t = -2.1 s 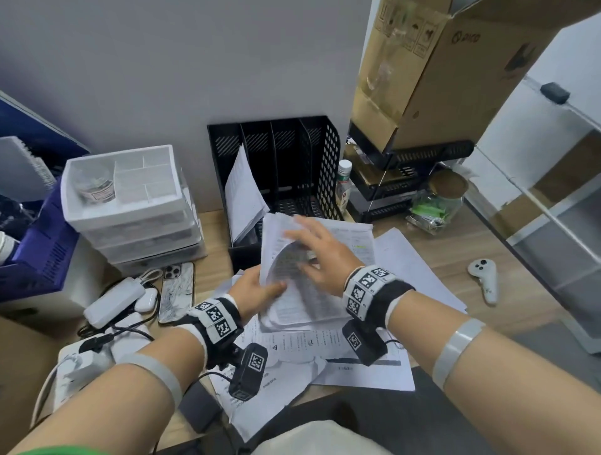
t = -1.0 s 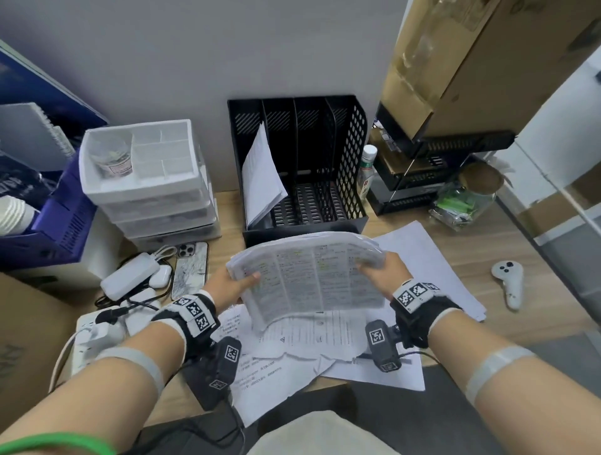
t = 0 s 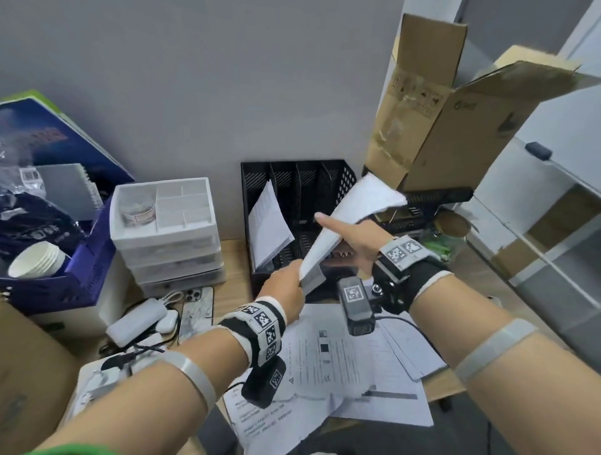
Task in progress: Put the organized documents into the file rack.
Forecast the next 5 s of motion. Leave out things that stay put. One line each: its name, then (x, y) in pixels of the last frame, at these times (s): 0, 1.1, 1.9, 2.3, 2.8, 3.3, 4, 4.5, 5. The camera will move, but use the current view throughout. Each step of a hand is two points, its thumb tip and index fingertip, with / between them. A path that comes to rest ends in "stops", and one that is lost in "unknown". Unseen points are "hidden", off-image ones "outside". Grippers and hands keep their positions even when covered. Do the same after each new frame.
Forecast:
densely printed paper stack: (346, 223) (299, 182) (285, 197) (295, 217) stops
printed papers with small pictures: (324, 355) (324, 355) (324, 355) (324, 355) (312, 348) (310, 335) (339, 351) (356, 361) (288, 372)
paper with bold headings: (272, 420) (272, 420) (272, 420) (272, 420) (272, 420) (272, 420) (272, 420) (270, 372) (238, 370)
left hand: (293, 286)/(308, 269) (308, 252)/(287, 239) (301, 251)/(288, 230) (271, 282)/(273, 280) (262, 361)/(256, 352) (262, 322)/(267, 318) (283, 292)/(286, 300) (275, 382)/(270, 377) (238, 361)/(215, 364)
right hand: (313, 220)/(322, 235) (302, 191)/(303, 187) (292, 232)/(285, 205) (307, 261)/(305, 257) (352, 343)/(358, 338) (354, 324)/(370, 299) (365, 307)/(362, 308) (387, 332)/(383, 328) (317, 338)/(313, 334)

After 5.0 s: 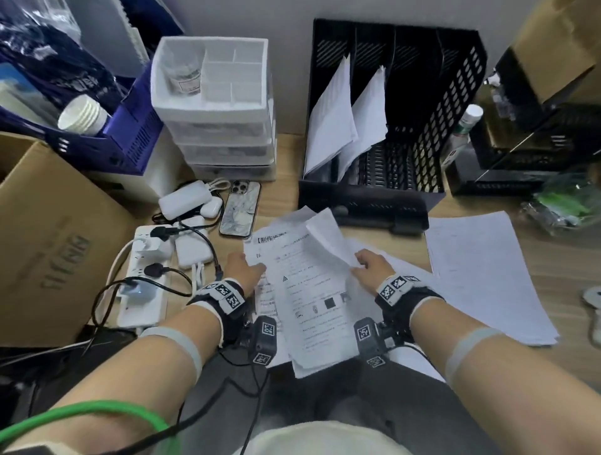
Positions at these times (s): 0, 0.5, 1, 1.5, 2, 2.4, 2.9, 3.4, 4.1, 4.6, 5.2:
printed papers with small pictures: (315, 291) (308, 291) (328, 254) (316, 229) (315, 203) (310, 218) (310, 241) (317, 190) (313, 220) (321, 217) (446, 151)
paper with bold headings: (268, 272) (275, 248) (282, 200) (319, 174) hidden hidden hidden hidden hidden hidden hidden
left hand: (267, 265)/(248, 260) (270, 275)/(270, 265) (297, 244)/(299, 239) (292, 213)/(287, 197) (292, 181)/(292, 187) (293, 214)/(289, 197) (296, 214)/(296, 204) (298, 183)/(294, 162) (288, 212)/(285, 191) (298, 214)/(295, 212) (367, 200)/(380, 188)
right hand: (354, 269)/(352, 263) (340, 263)/(346, 246) (361, 222)/(358, 225) (345, 228)/(351, 216) (346, 212)/(346, 206) (333, 233)/(343, 214) (354, 238)/(349, 227) (346, 199)/(339, 207) (338, 232)/(343, 217) (349, 207)/(352, 205) (379, 154)/(388, 170)

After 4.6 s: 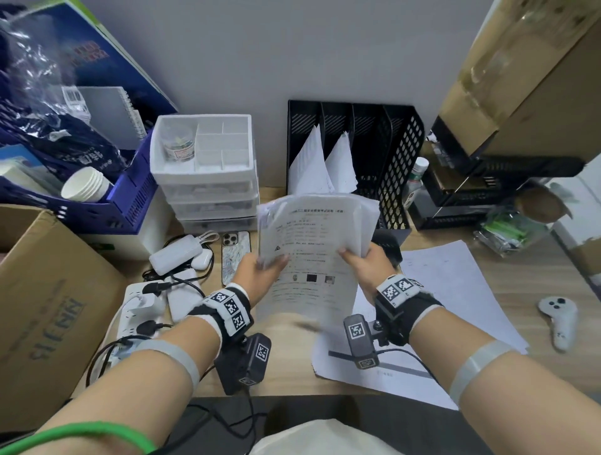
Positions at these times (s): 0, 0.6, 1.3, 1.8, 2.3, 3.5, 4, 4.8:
printed papers with small pictures: (312, 258) (404, 198) (394, 144) (375, 147) (372, 178) stops
table sheet with dark stripe: (380, 352) (380, 352) (380, 352) (380, 352) (380, 352) (373, 306) (445, 336) (428, 326)
faintly printed white paper stack: (460, 291) (460, 291) (460, 291) (460, 291) (460, 291) (460, 291) (476, 275) (492, 258)
left hand: (291, 258)/(287, 256) (350, 240)/(359, 229) (386, 238)/(366, 184) (374, 209)/(359, 181) (348, 241)/(351, 242) (372, 244)/(371, 237) (410, 319)/(398, 315) (418, 292)/(403, 284)
right hand: (335, 248)/(336, 246) (357, 204)/(364, 215) (399, 147)/(398, 146) (383, 164)/(379, 163) (390, 232)/(384, 229) (424, 306)/(420, 316) (490, 329)/(500, 325) (475, 313)/(478, 313)

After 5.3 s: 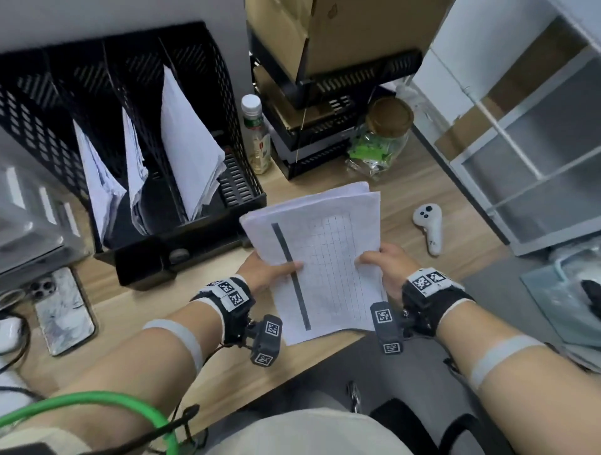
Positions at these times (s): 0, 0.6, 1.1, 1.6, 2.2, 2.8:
table sheet with dark stripe: (321, 265) (289, 242) (271, 211) (258, 105) (228, 83) (209, 98)
left hand: (304, 263)/(292, 249) (259, 265)/(259, 258) (226, 236)/(237, 244) (260, 244)/(248, 185) (253, 192)/(211, 146) (240, 170)/(232, 158)
right hand: (357, 262)/(353, 257) (307, 271)/(306, 259) (229, 236)/(281, 192) (239, 128)/(264, 102) (234, 80)/(243, 67) (222, 130)/(226, 123)

